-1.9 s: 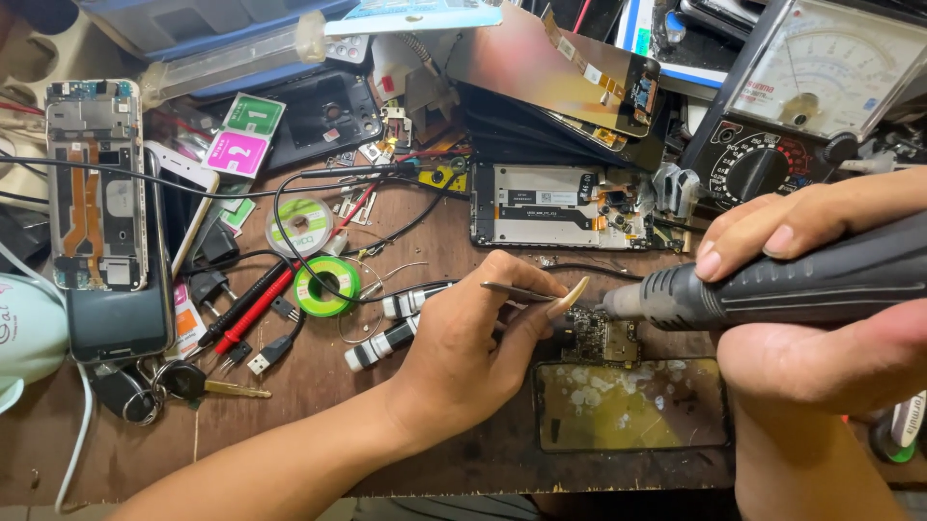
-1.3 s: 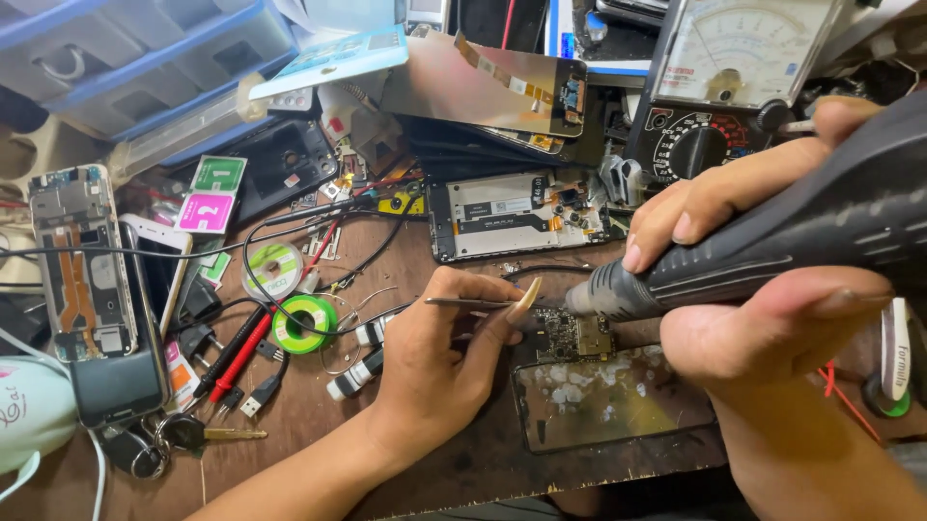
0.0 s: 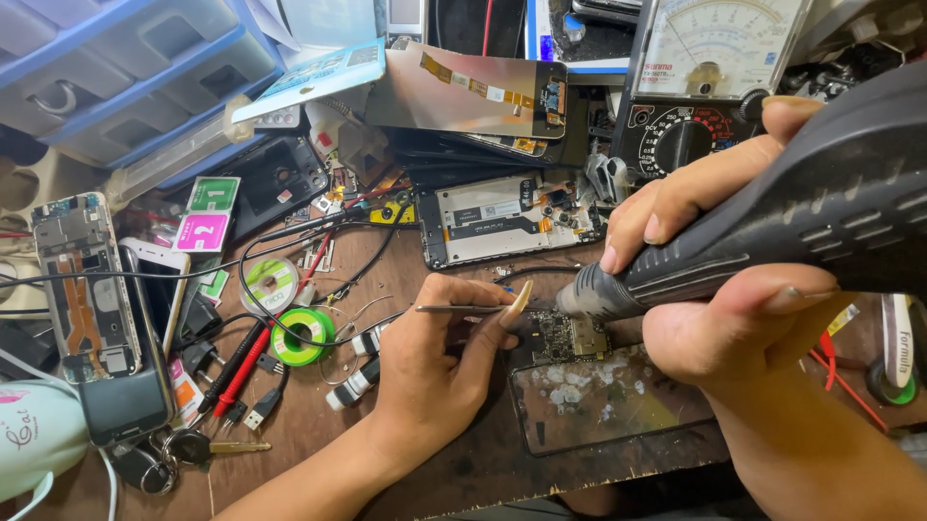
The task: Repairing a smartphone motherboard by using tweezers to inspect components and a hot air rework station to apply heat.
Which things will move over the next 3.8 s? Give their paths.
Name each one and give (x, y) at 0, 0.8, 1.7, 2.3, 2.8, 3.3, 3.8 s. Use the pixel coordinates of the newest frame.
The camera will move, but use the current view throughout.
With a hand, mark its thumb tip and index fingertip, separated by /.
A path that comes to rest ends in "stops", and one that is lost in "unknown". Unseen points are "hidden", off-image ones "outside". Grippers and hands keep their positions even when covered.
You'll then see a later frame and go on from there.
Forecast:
right hand: (780, 285)/(700, 176) (793, 291)/(703, 181) (787, 300)/(668, 230) (795, 289)/(676, 226) (783, 285)/(701, 194) (775, 285)/(702, 175) (778, 284)/(701, 180)

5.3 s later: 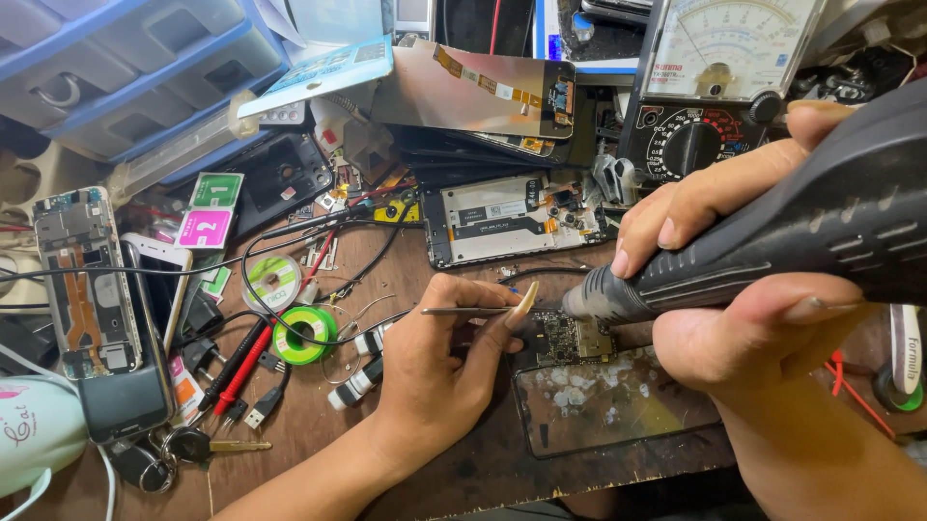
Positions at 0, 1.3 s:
right hand: (814, 295)/(702, 205) (805, 287)/(718, 191)

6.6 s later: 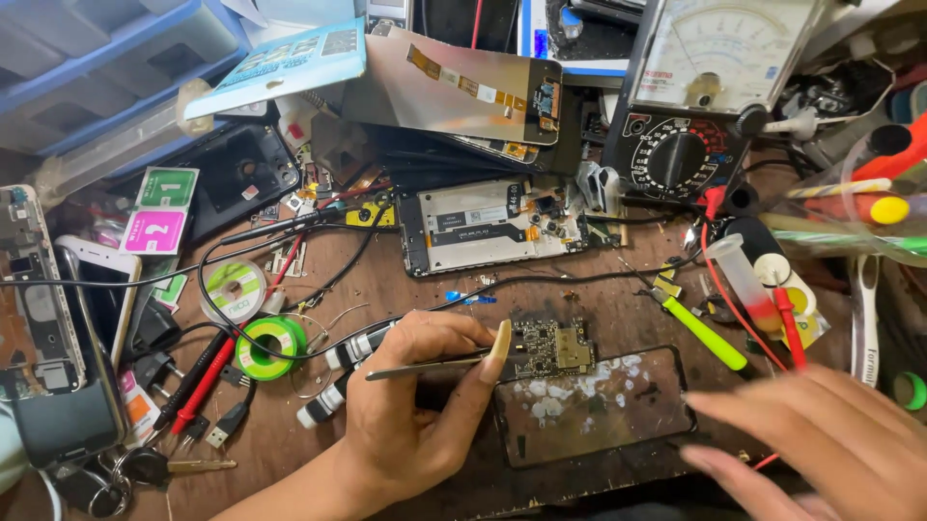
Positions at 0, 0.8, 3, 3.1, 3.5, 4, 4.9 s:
black hot air rework gun: hidden hidden hidden hidden hidden (811, 310) (782, 291)
metal tweezers: (439, 365) (439, 361) (443, 372) (445, 373) (455, 362) (462, 345) (470, 354)
left hand: (488, 366)/(465, 354) (481, 358)/(454, 347) (492, 372)/(469, 358) (492, 374)/(472, 359) (493, 365)/(473, 341) (493, 352)/(475, 334) (509, 346)/(476, 352)
right hand: (654, 432)/(661, 380) (593, 376)/(598, 327) unknown

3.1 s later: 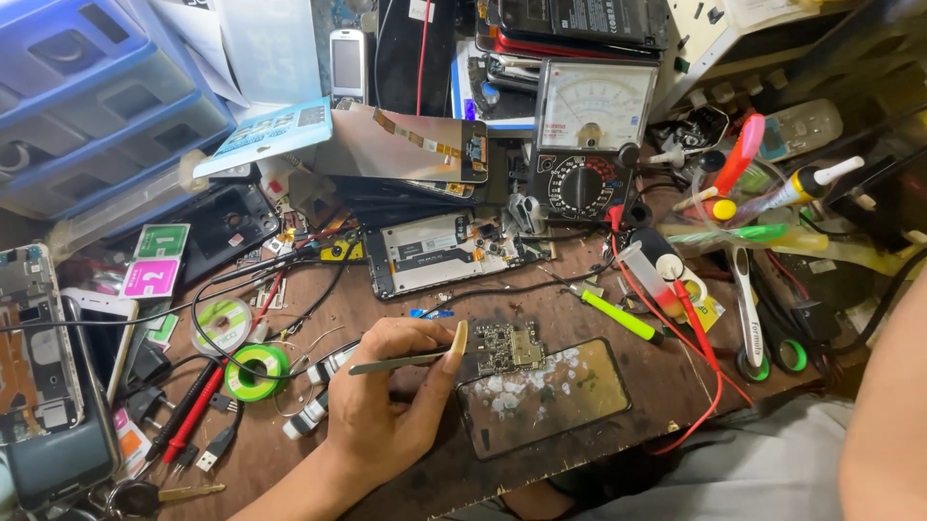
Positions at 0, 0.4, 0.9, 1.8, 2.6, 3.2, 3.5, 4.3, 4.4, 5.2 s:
black hot air rework gun: hidden hidden (669, 277) (608, 246) (622, 244) stops
metal tweezers: (410, 362) (418, 353) (423, 341) (431, 349) (426, 332) stops
left hand: (449, 359)/(431, 349) (449, 353)/(431, 335) (450, 345)/(433, 331) (462, 340)/(436, 346) (440, 330)/(415, 329) (447, 332)/(422, 328) stops
right hand: outside/(898, 283) (845, 284)/(806, 274) (783, 244)/(723, 238) (642, 265)/(631, 181) (647, 259)/(634, 180) (633, 263)/(628, 188) (641, 264)/(632, 188) (648, 266)/(637, 185) stops

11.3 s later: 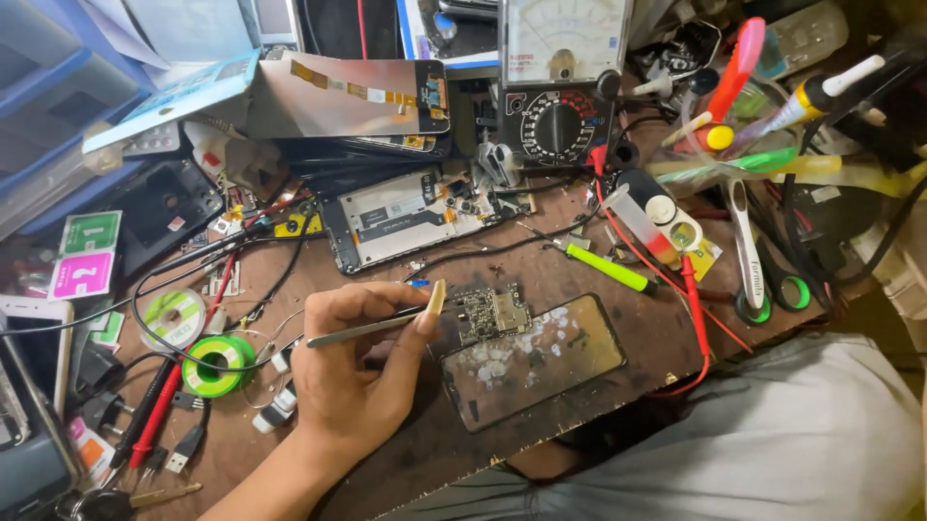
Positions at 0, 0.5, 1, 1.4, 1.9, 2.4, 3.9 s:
left hand: (425, 319)/(378, 315) (431, 324)/(391, 310) (413, 327)/(392, 311) (395, 326)/(374, 316) (406, 321)/(382, 314) (402, 328)/(379, 315) (414, 318)/(391, 309)

